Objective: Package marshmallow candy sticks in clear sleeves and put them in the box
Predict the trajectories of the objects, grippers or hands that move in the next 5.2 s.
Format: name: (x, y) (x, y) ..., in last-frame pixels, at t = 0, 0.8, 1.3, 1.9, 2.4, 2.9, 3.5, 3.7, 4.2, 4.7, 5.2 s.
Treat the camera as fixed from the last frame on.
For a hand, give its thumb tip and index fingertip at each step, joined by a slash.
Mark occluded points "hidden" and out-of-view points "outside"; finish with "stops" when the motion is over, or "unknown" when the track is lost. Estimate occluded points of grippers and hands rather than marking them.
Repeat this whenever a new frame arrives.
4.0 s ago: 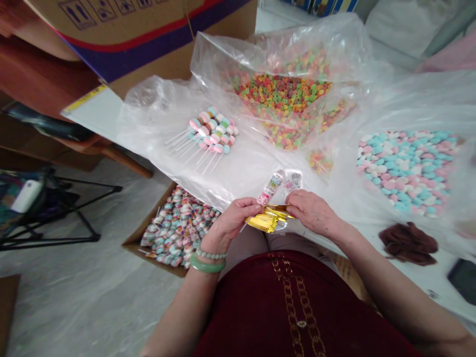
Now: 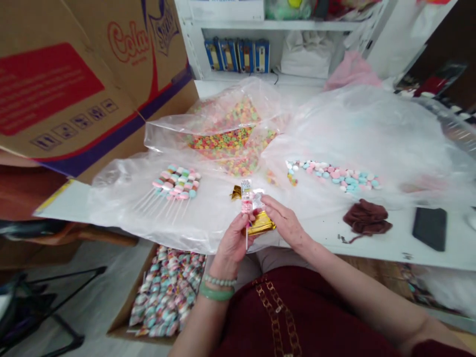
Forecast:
wrapped marshmallow stick: (247, 202) (297, 207) (283, 209) (216, 210) (197, 216) (193, 214) (213, 205) (214, 207) (210, 208) (212, 209) (211, 212)
packet of gold twist ties: (261, 223) (320, 233) (424, 226) (392, 213) hidden hidden hidden hidden hidden hidden hidden
left hand: (248, 216)/(250, 220) (300, 223)/(296, 222) (288, 224)/(283, 227) (221, 222)/(222, 228) (201, 228)/(204, 231) (195, 228)/(200, 230) (220, 212)/(221, 212) (219, 217)/(221, 215) (215, 217)/(220, 222) (216, 219)/(220, 224) (215, 223)/(220, 227)
right hand: (266, 208)/(259, 200) (308, 233)/(302, 231) (425, 228)/(428, 231) (338, 217)/(335, 218) (233, 196)/(233, 198) (236, 192)/(237, 195) (238, 191)/(238, 193) (237, 193)/(233, 194) (237, 192)/(236, 197) (240, 192)/(237, 190) (241, 188)/(240, 193)

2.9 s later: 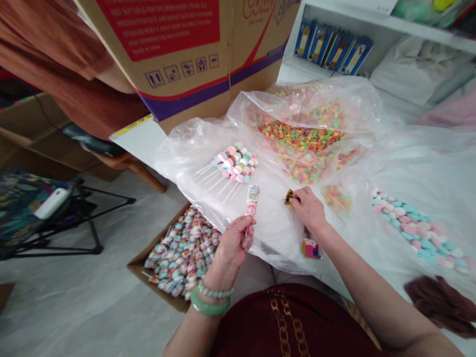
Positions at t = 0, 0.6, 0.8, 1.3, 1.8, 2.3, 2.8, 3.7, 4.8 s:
wrapped marshmallow stick: (252, 203) (272, 201) (270, 204) (272, 205) (273, 207) (273, 211) (267, 213) (268, 211) (277, 214)
single gold twist tie: hidden hidden hidden hidden (299, 191) (299, 197) (296, 198) (300, 197) (272, 230)
left hand: (252, 219)/(253, 223) (278, 212)/(278, 213) (273, 216)/(274, 215) (275, 218)/(276, 224) (275, 220)/(276, 226) (274, 225)/(276, 231) (269, 227)/(271, 232) (269, 225)/(271, 230) (277, 227)/(272, 236)
right hand: (294, 196)/(292, 199) (297, 196)/(293, 197) (295, 198)/(290, 196) (298, 198)/(292, 201) (302, 199)/(298, 196) (306, 197)/(301, 200) (300, 201)/(296, 205) (304, 198)/(298, 199) (276, 233)/(279, 234)

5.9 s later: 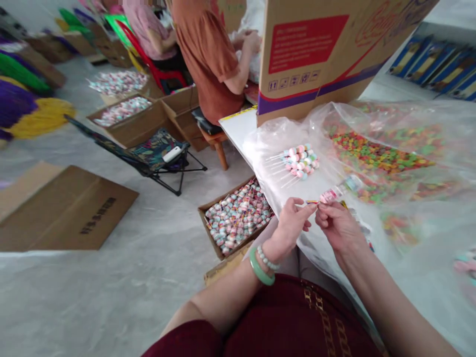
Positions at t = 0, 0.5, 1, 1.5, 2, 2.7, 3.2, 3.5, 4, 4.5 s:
wrapped marshmallow stick: (335, 194) (297, 237) hidden hidden hidden hidden hidden hidden hidden hidden
single gold twist tie: (314, 202) (305, 238) hidden hidden hidden hidden hidden hidden hidden hidden
clear printed sleeve: hidden hidden (367, 231) (360, 241) (381, 244) (280, 199) (282, 202) (282, 204) (288, 183) (304, 185)
pastel marshmallow stick: hidden hidden hidden hidden hidden hidden (306, 170) (322, 183) (326, 214) (324, 217)
left hand: (317, 206)/(314, 208) (297, 246)/(303, 242) (258, 213)/(260, 212) (281, 216)/(283, 217) (361, 249)/(363, 263) (285, 194)/(284, 202) unknown
right hand: (321, 205)/(317, 213) (304, 238)/(305, 243) (343, 244)/(337, 248) (374, 241)/(373, 237) (396, 241)/(394, 243) (299, 186)/(299, 188) (297, 179)/(299, 181) (316, 199)/(316, 204) (339, 238)/(331, 240) (342, 239)/(332, 239)

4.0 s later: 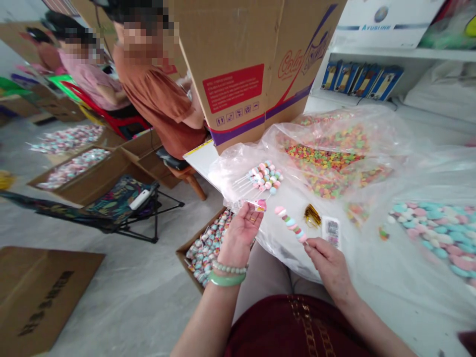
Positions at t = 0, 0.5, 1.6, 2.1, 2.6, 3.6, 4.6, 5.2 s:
clear printed sleeve: (251, 205) (263, 204) (268, 206) (270, 206) (273, 206) (266, 207) (264, 209) (268, 208)
pastel marshmallow stick: (292, 225) (290, 228) (286, 226) (285, 229) (286, 228) (282, 230) stops
left hand: (248, 204)/(248, 205) (259, 199)/(262, 203) (274, 210)/(277, 214) (278, 213)/(280, 215) (281, 216)/(283, 216) (272, 207)/(277, 209) (276, 211)/(275, 209) (276, 210)/(279, 210)
right hand: (306, 245)/(301, 249) (309, 246)/(303, 247) (301, 246)/(298, 252) (296, 248)/(293, 251) (296, 248)/(296, 249) (295, 252)/(295, 249) (296, 241)/(295, 243) (298, 242)/(293, 246)

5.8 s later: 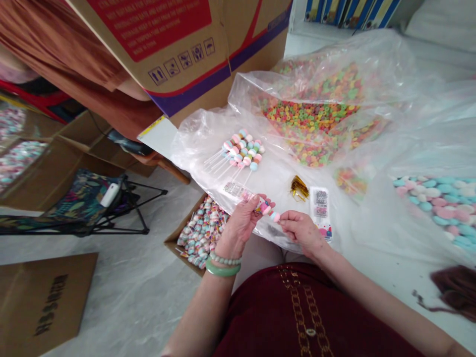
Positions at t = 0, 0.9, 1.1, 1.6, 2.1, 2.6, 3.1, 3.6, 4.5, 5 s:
clear printed sleeve: (245, 195) (251, 198) (256, 194) (250, 198) (253, 196) (255, 195) (249, 197) (254, 194) (257, 194) (253, 190)
pastel marshmallow stick: (265, 208) (267, 208) (268, 204) (264, 209) (264, 205) (265, 202) (261, 203) (264, 201) (265, 200) (258, 194)
left hand: (260, 196)/(263, 198) (261, 199)/(267, 198) (266, 198)/(271, 197) (264, 200)/(264, 201) (257, 193)/(262, 192) (262, 194)/(265, 191) (250, 190)/(253, 189) (261, 191)/(266, 191) stops
right hand: (280, 221)/(281, 224) (283, 221)/(279, 224) (281, 218)/(277, 220) (284, 220)/(280, 222) (284, 218)/(281, 222) (280, 216)/(278, 219) (278, 216)/(274, 220) (282, 213)/(280, 216) (281, 211)/(282, 215) (273, 211)/(274, 216)

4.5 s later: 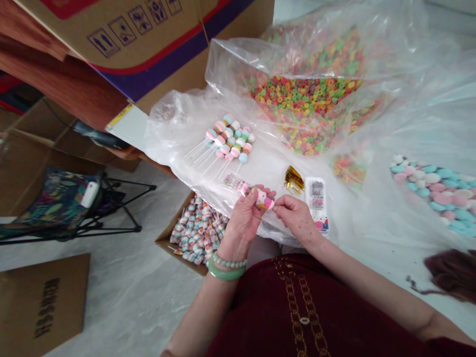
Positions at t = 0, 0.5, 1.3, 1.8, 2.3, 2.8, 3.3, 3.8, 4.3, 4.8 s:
clear printed sleeve: (247, 190) (242, 186) (233, 191) (234, 193) (248, 192) (244, 189) (241, 206) (242, 217) (246, 216) (258, 204)
pastel marshmallow stick: (257, 196) (248, 190) (239, 195) (239, 195) (252, 195) (247, 190) (243, 207) (244, 218) (248, 217) (258, 205)
left hand: (257, 189)/(260, 187) (254, 188)/(260, 189) (225, 181)/(230, 179) (218, 179)/(223, 182) (246, 183)/(253, 182) (259, 193)/(258, 190) (268, 220)/(273, 214) (266, 214)/(270, 218) (266, 233)/(271, 239) (259, 220)/(260, 231)
right hand: (274, 207)/(276, 211) (265, 209)/(267, 214) (263, 215)/(265, 219) (263, 214)/(265, 218) (266, 211)/(268, 214) (272, 214)/(269, 197) (275, 225)/(264, 223) (268, 234)/(262, 228) (272, 232)/(270, 231) (290, 200)/(284, 200)

